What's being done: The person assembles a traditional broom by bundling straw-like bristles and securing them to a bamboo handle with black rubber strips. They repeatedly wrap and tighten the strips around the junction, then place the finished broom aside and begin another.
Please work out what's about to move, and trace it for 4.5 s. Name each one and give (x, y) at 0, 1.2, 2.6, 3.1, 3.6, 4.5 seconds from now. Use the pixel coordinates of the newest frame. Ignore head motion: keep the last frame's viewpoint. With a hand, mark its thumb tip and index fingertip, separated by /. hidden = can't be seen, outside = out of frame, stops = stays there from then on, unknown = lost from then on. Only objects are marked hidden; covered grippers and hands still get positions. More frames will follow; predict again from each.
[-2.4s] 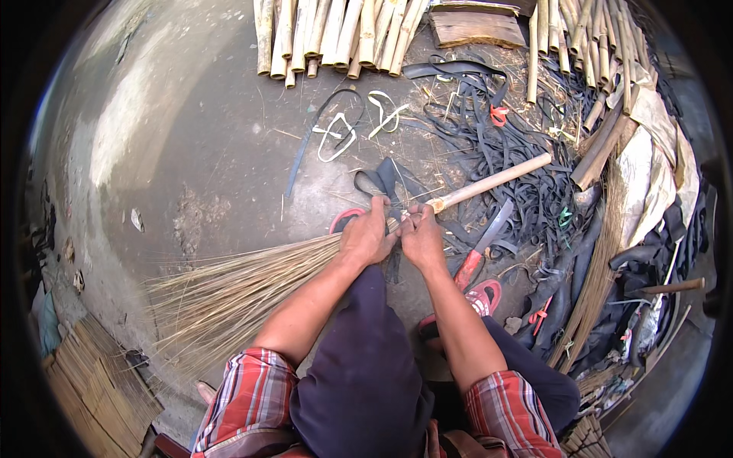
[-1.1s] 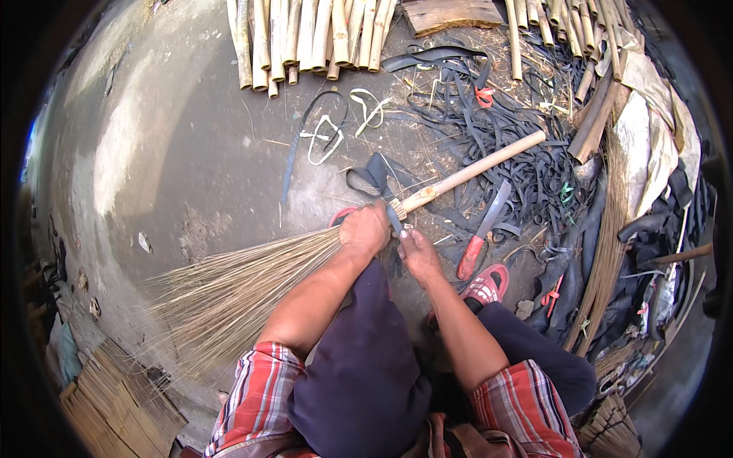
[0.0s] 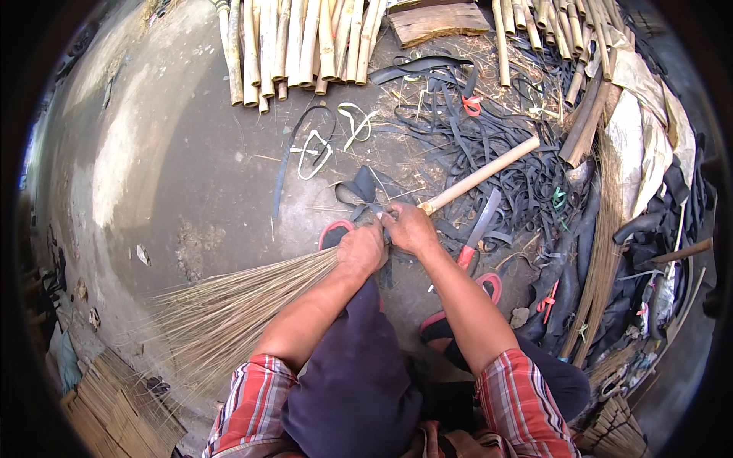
black rubber binding strip: (376, 213) (393, 242) (388, 226) (387, 230) (390, 229) (395, 235)
left hand: (384, 243)/(373, 232) (394, 260)/(393, 253) (378, 243)/(364, 228) (371, 241)/(361, 225) (391, 233)/(368, 221) (404, 249)/(381, 233)
right hand: (382, 208)/(391, 217) (402, 248)/(395, 250) (398, 236)/(397, 251) (407, 263)/(401, 275) (409, 261)/(406, 273) (408, 227)/(407, 210)

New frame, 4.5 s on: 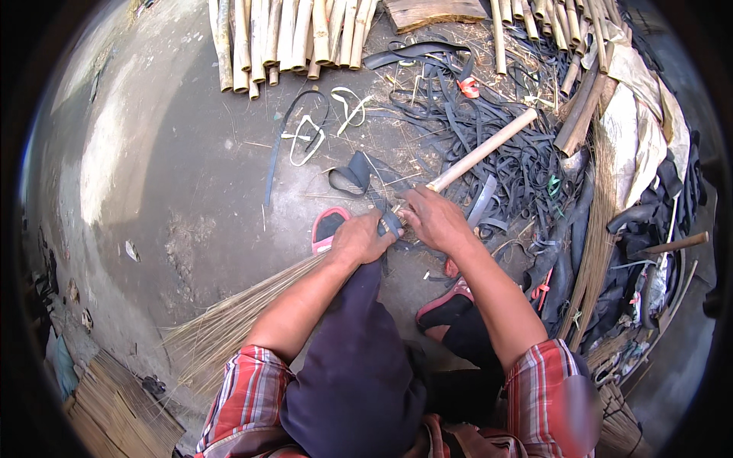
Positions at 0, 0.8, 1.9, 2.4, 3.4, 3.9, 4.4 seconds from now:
straw broom with bamboo handle: (386, 227) (382, 229) (375, 218) (371, 217) (379, 221) stops
red-handled knife: (480, 208) (480, 208) (480, 208) (480, 208) (473, 229) (436, 255) (454, 224)
black rubber binding strip: (391, 222) (388, 224) (381, 215) stops
left hand: (400, 236)/(376, 220) (399, 235)/(376, 219) (387, 225)/(365, 218) (382, 222)/(366, 213) (394, 232)/(370, 216) (384, 232)/(371, 216) (385, 232)/(368, 215)
right hand: (405, 213)/(403, 197) (390, 213)/(388, 209) (384, 236)/(392, 231) (380, 233)/(388, 227) (443, 247)/(446, 248) (427, 255)/(437, 255) (427, 252)/(435, 250)

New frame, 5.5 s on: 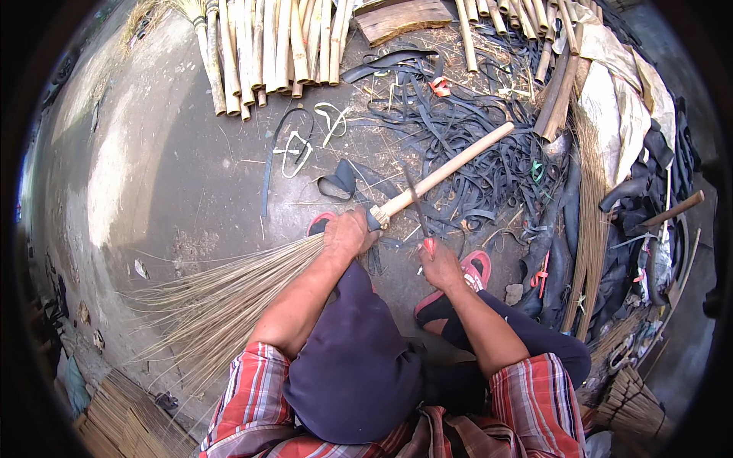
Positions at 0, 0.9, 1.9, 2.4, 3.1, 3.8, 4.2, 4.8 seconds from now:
red-handled knife: (423, 223) (391, 230) (410, 233) (411, 220) (408, 220) (402, 224) (390, 227) (425, 221)
right hand: (417, 253)/(425, 253) (409, 254)/(419, 248) (409, 250)/(419, 247) (408, 249)/(416, 246) (405, 253)/(415, 249) (403, 254)/(413, 250) (401, 255)/(410, 251) (416, 242)/(428, 234)

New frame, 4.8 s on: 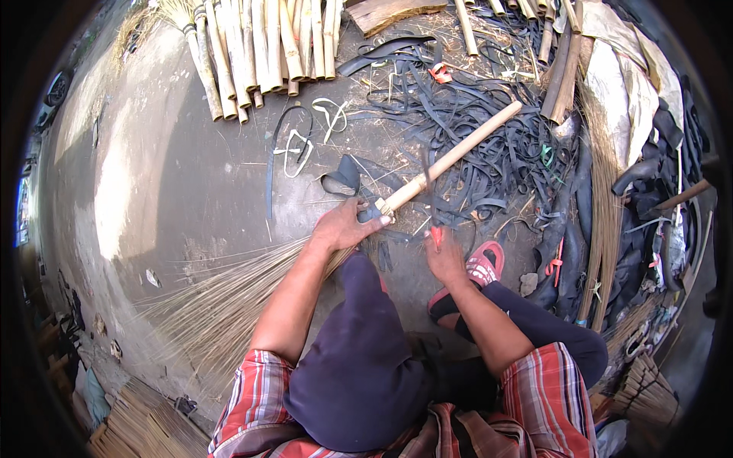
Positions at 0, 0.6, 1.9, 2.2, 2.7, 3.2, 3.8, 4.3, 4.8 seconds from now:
straw broom with bamboo handle: (364, 219) (358, 237) (360, 221) (364, 222) (366, 222) (366, 221) (360, 211) (366, 213) (365, 205)
red-handled knife: (434, 213) (472, 200) stops
black rubber binding strip: (370, 214) (368, 232) (372, 208) (376, 208) (376, 211) (374, 209) (373, 201) (376, 197) (379, 191)
long black rubber strip: hidden hidden hidden hidden hidden hidden (419, 199) (433, 96) hidden
left hand: (388, 229)/(362, 207) (359, 259)/(348, 224) (357, 244)/(345, 212) (362, 242)/(351, 218) (362, 239)/(350, 221) (365, 241)/(352, 222) (360, 234)/(342, 215) stops
right hand: (425, 236)/(437, 226) (379, 232)/(378, 218) (379, 221)/(395, 211) (396, 193)/(389, 199) (369, 221)/(363, 230) (374, 224)/(374, 208) (376, 228)/(378, 223) (441, 113)/(425, 116) (527, 218)/(535, 170)

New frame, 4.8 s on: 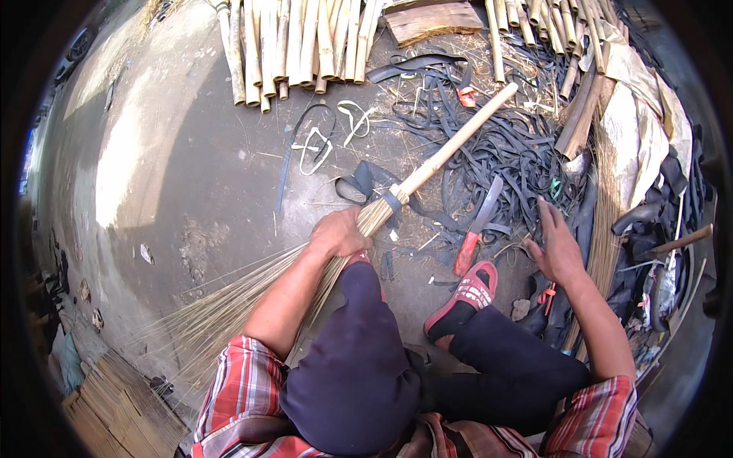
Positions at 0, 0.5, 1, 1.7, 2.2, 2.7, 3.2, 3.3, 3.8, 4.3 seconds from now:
straw broom with bamboo handle: (376, 213) (385, 238) (382, 231) (386, 234) (378, 240) (381, 236) (381, 235) (378, 237) (349, 241) (346, 231)
black rubber binding strip: (392, 202) hidden hidden (398, 225) (391, 233) (393, 230) (393, 227) (390, 228) (360, 233) (360, 228)
left hand: (362, 243)/(356, 221) (385, 260)/(369, 229) (376, 247)/(364, 225) (377, 255)/(368, 230) (375, 259)/(363, 237) (376, 256)/(365, 232) (376, 254)/(367, 228) (375, 256)/(365, 230) (349, 263)/(332, 238) (349, 243)/(335, 224)
right hand: (530, 247)/(544, 202) (391, 226)/(391, 222) (390, 221)/(389, 217) (504, 112)/(504, 113) (514, 107)/(511, 99) (508, 127)/(511, 124) (521, 166)/(517, 162) (534, 125)/(533, 122) (543, 96)/(546, 87) (548, 74)/(543, 60)

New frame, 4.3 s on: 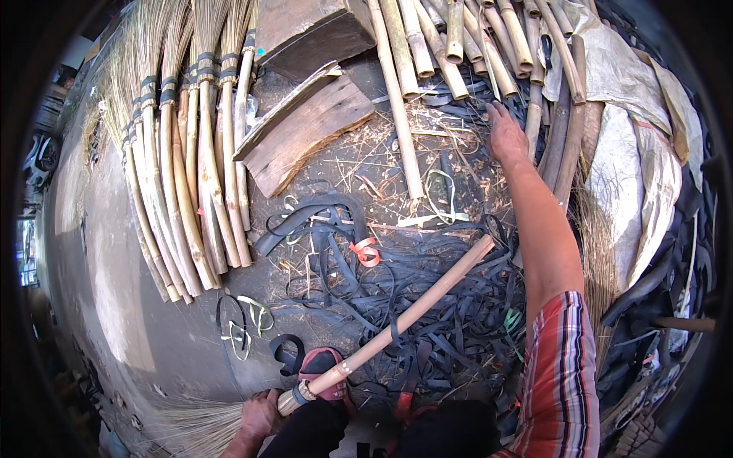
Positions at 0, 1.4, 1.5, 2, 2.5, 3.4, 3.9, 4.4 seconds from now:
straw broom with bamboo handle: (289, 402) (271, 395) (269, 395) (261, 407) (288, 394) (301, 389) (321, 392) (320, 394)
black rubber binding strip: (300, 395) (279, 384) (276, 385) (267, 398) (294, 385) (311, 381) (330, 386) (331, 387)
bunch of black rubber strips: (487, 114) (573, 235) (587, 249) (546, 445) (490, 419) hidden hidden hidden
thin black rubber strip: hidden hidden hidden hidden (499, 434) (482, 455) (312, 400) (324, 403)
left hand: (292, 413)/(278, 396) (277, 413)/(261, 395) (273, 414)/(257, 396) (261, 424)/(246, 408) (295, 410)/(282, 397) (299, 406)/(283, 391) (307, 400)/(304, 393) (307, 399)/(296, 378)
right hand: (499, 127)/(489, 105) (584, 252)/(579, 236) (604, 269)/(598, 252) (557, 457)/(551, 451) (500, 437)/(503, 432) outside/(486, 452) (327, 416)/(327, 411) (336, 418)/(335, 420)

